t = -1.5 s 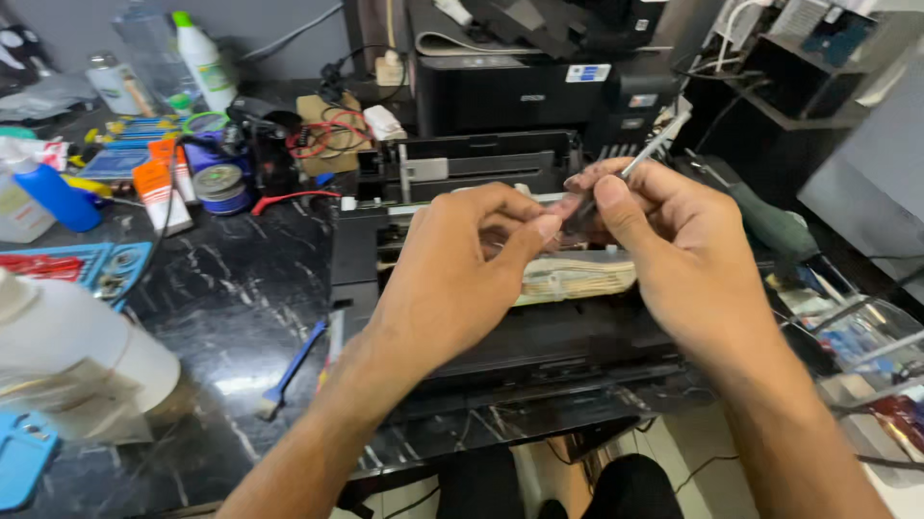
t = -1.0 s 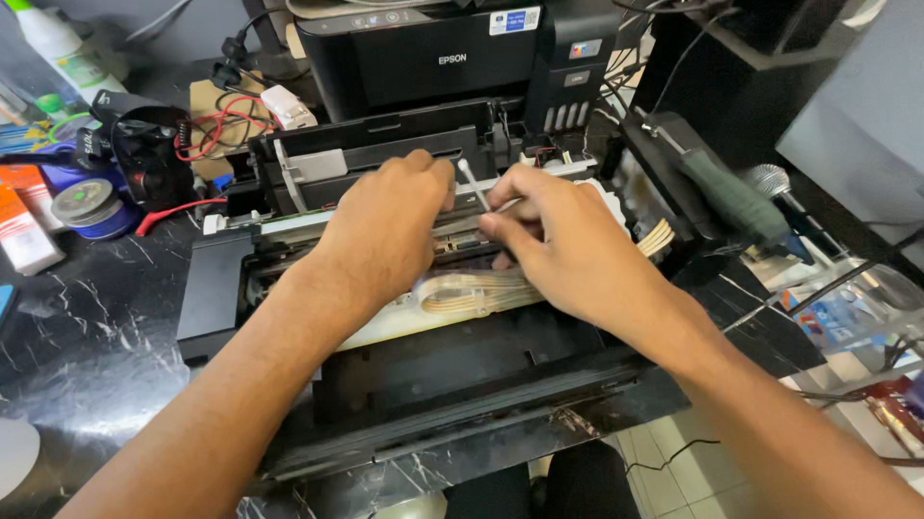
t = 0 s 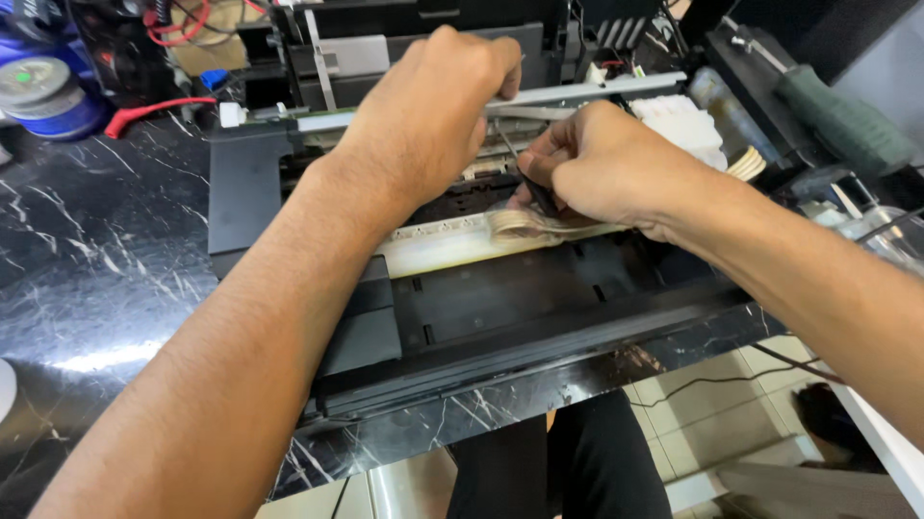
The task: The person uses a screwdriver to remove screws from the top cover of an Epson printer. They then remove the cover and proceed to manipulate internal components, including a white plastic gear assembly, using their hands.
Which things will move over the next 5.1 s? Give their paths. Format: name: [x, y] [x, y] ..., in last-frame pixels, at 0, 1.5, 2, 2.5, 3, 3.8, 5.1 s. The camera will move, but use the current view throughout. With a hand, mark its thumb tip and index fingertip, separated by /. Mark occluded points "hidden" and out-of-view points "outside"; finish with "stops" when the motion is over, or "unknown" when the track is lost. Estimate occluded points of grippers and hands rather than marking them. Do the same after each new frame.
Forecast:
small black-handled screwdriver: [525, 173] [523, 173] [523, 172] [523, 175] [516, 168] [506, 152] [504, 144]
left hand: [455, 114]/[496, 96] [458, 119]/[495, 97] [457, 118]/[497, 98] [458, 121]/[497, 98] [454, 120]/[496, 99] [454, 120]/[495, 99] [474, 137]/[497, 105]
right hand: [521, 158]/[524, 196] [517, 159]/[520, 181] [517, 157]/[519, 178] [514, 153]/[525, 190] [513, 160]/[522, 184] [505, 159]/[523, 177] [494, 161]/[507, 178]

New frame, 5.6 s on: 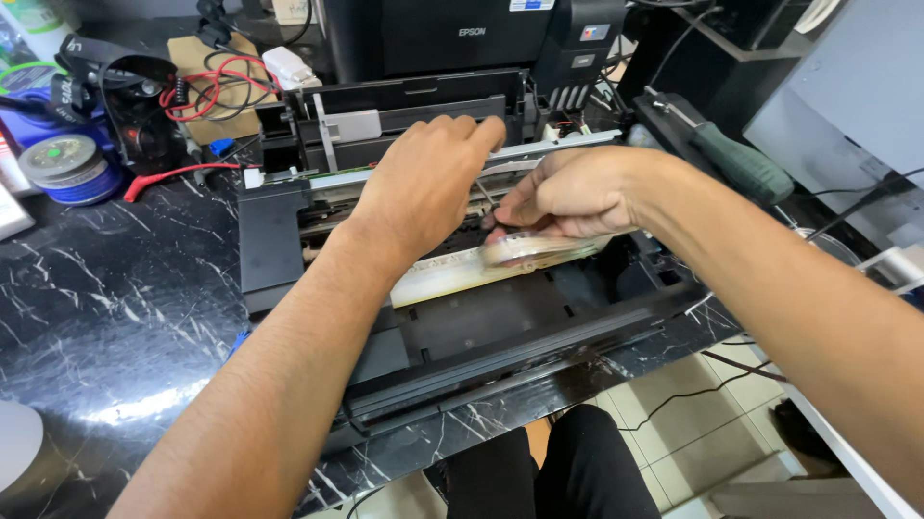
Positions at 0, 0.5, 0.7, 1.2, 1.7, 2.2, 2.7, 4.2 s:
left hand: [456, 186]/[489, 132] [450, 198]/[493, 152] [446, 201]/[488, 152] [444, 196]/[495, 148] [439, 185]/[483, 148] [450, 194]/[489, 146] [439, 177]/[481, 145] [449, 181]/[484, 146]
right hand: [505, 209]/[496, 221] [483, 209]/[472, 217] [479, 214]/[473, 219] [496, 216]/[504, 208] [504, 203]/[491, 212] [485, 211]/[477, 214] [482, 208]/[484, 220] [502, 221]/[484, 231]

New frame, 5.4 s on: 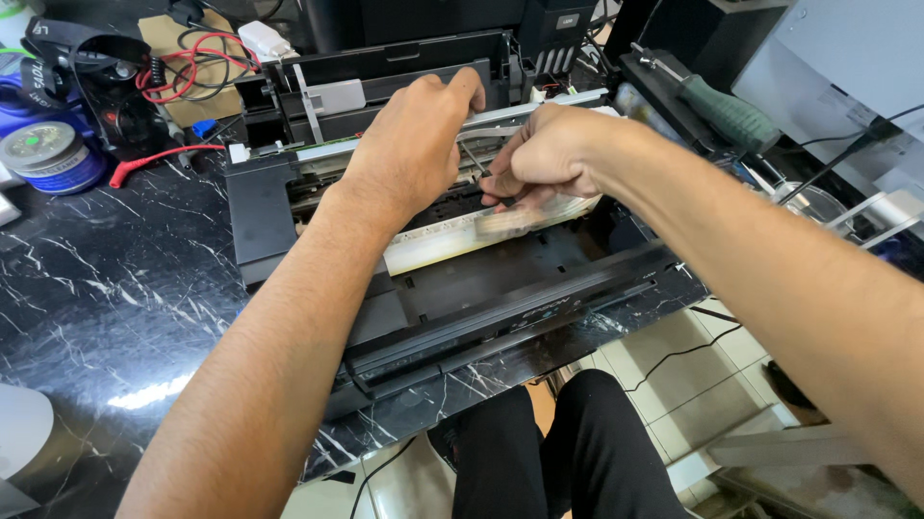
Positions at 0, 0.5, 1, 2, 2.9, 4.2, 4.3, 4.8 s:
left hand: [431, 140]/[471, 110] [437, 148]/[470, 109] [435, 149]/[468, 109] [439, 148]/[468, 109] [435, 144]/[468, 109] [437, 164]/[473, 144] [438, 167]/[463, 158] [440, 157]/[461, 154]
right hand: [492, 190]/[491, 173] [476, 185]/[483, 169] [463, 199]/[493, 181] [489, 187]/[486, 182] [492, 187]/[484, 181] [457, 190]/[492, 173] [455, 186]/[485, 174] [487, 193]/[487, 188]

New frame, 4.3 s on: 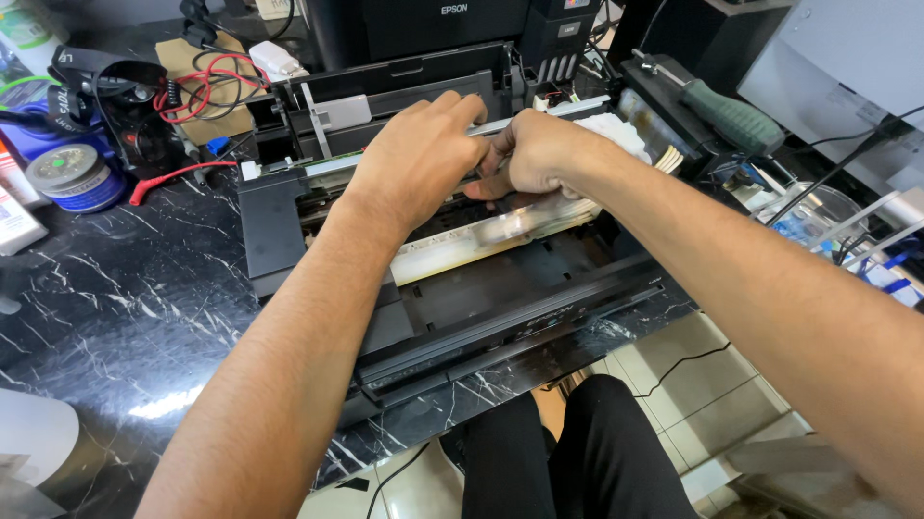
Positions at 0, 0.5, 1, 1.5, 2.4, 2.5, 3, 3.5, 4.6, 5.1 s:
small black-handled screwdriver: [474, 179] [491, 198] [485, 188] [479, 189] [502, 154] [502, 147] [677, 41] [775, 62] [767, 94] [741, 124]
large green-handled screwdriver: [718, 111] [718, 111] [718, 111] [718, 111] [718, 111] [718, 111] [721, 98] [724, 88] [720, 100] [684, 149]
small silver screw: hidden hidden hidden hidden hidden hidden [569, 92] [649, 53] hidden hidden
left hand: [440, 175]/[464, 166] [442, 165]/[462, 162] [452, 167]/[467, 159] [441, 166]/[462, 159] [455, 152]/[470, 153] [476, 152]/[482, 140] [570, 98]/[578, 92] [644, 51]/[651, 43] [701, 121]/[686, 37] [712, 240]/[716, 229]
right hand: [457, 193]/[486, 181] [488, 199]/[488, 194] [471, 204]/[487, 190] [462, 208]/[482, 191] [499, 162]/[499, 180] [500, 159]/[508, 172] [692, 8]/[659, 16] [728, 81]/[741, 67] [742, 99]/[713, 100] [703, 132]/[665, 134]

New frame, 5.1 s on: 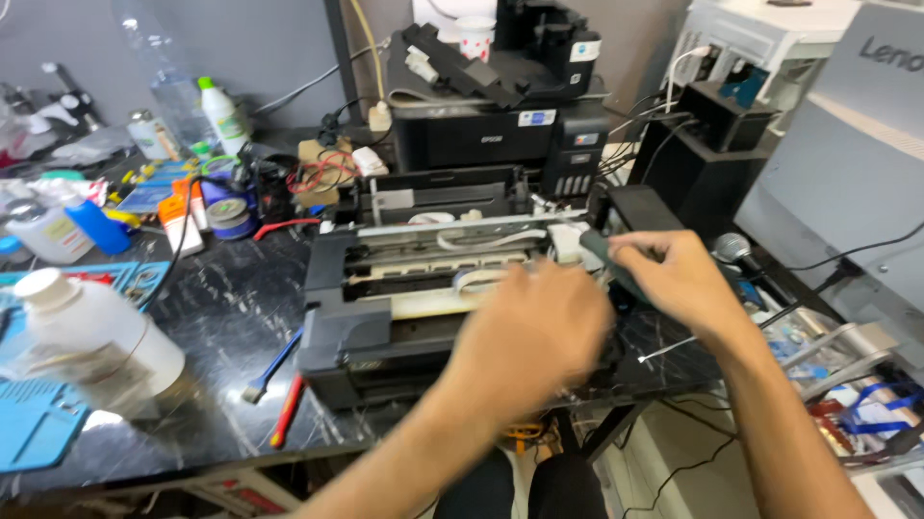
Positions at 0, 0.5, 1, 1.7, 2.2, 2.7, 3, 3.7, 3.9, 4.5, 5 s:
small black-handled screwdriver: [664, 248] [629, 270] [590, 293] [524, 277] [638, 245] [685, 225] [666, 213] [532, 236] [523, 222] [528, 257] [543, 269]
large green-handled screwdriver: [609, 259] [571, 275] [549, 292] [512, 288] [610, 237] [665, 215] [653, 212] [679, 238] stops
left hand: [576, 318]/[580, 311] outside [525, 381]/[492, 340] [435, 282]/[458, 274] [487, 266]/[477, 209] [441, 237]/[463, 215] [431, 233]/[449, 218] [436, 250]/[444, 214] [444, 255]/[453, 221] [453, 266]/[457, 233] [453, 271]/[456, 231]
right hand: [619, 250]/[601, 248] [580, 274]/[567, 269] [559, 295]/[546, 282] [511, 294]/[513, 281] [589, 251]/[604, 245] [644, 229]/[688, 224] [626, 213]/[656, 208] [512, 242]/[505, 230] [503, 246]/[503, 228] [522, 264]/[519, 256] [545, 279]/[546, 270]

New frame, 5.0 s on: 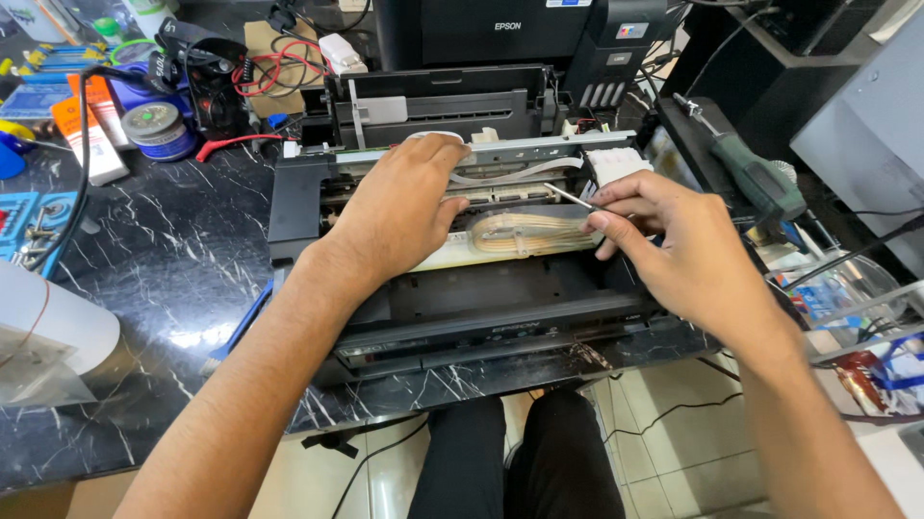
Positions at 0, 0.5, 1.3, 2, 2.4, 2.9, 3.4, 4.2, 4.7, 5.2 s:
small black-handled screwdriver: [589, 206] [691, 247] [732, 267] hidden hidden hidden hidden hidden hidden hidden
left hand: [461, 201]/[465, 148] [493, 203]/[489, 142] [671, 274]/[658, 215] [439, 182]/[453, 138] [438, 192]/[468, 160] [436, 194]/[465, 180] [454, 158]/[469, 110] [466, 164]/[488, 131] [472, 201]/[485, 165] [456, 156]/[469, 91]
right hand: [593, 220]/[591, 207] [705, 256]/[703, 239] [743, 273]/[749, 255] [565, 176]/[571, 164] [497, 173]/[499, 179] [502, 123]/[485, 125] [519, 119]/[489, 123] [564, 88]/[531, 96] [559, 80]/[542, 97] [499, 116]/[487, 123]

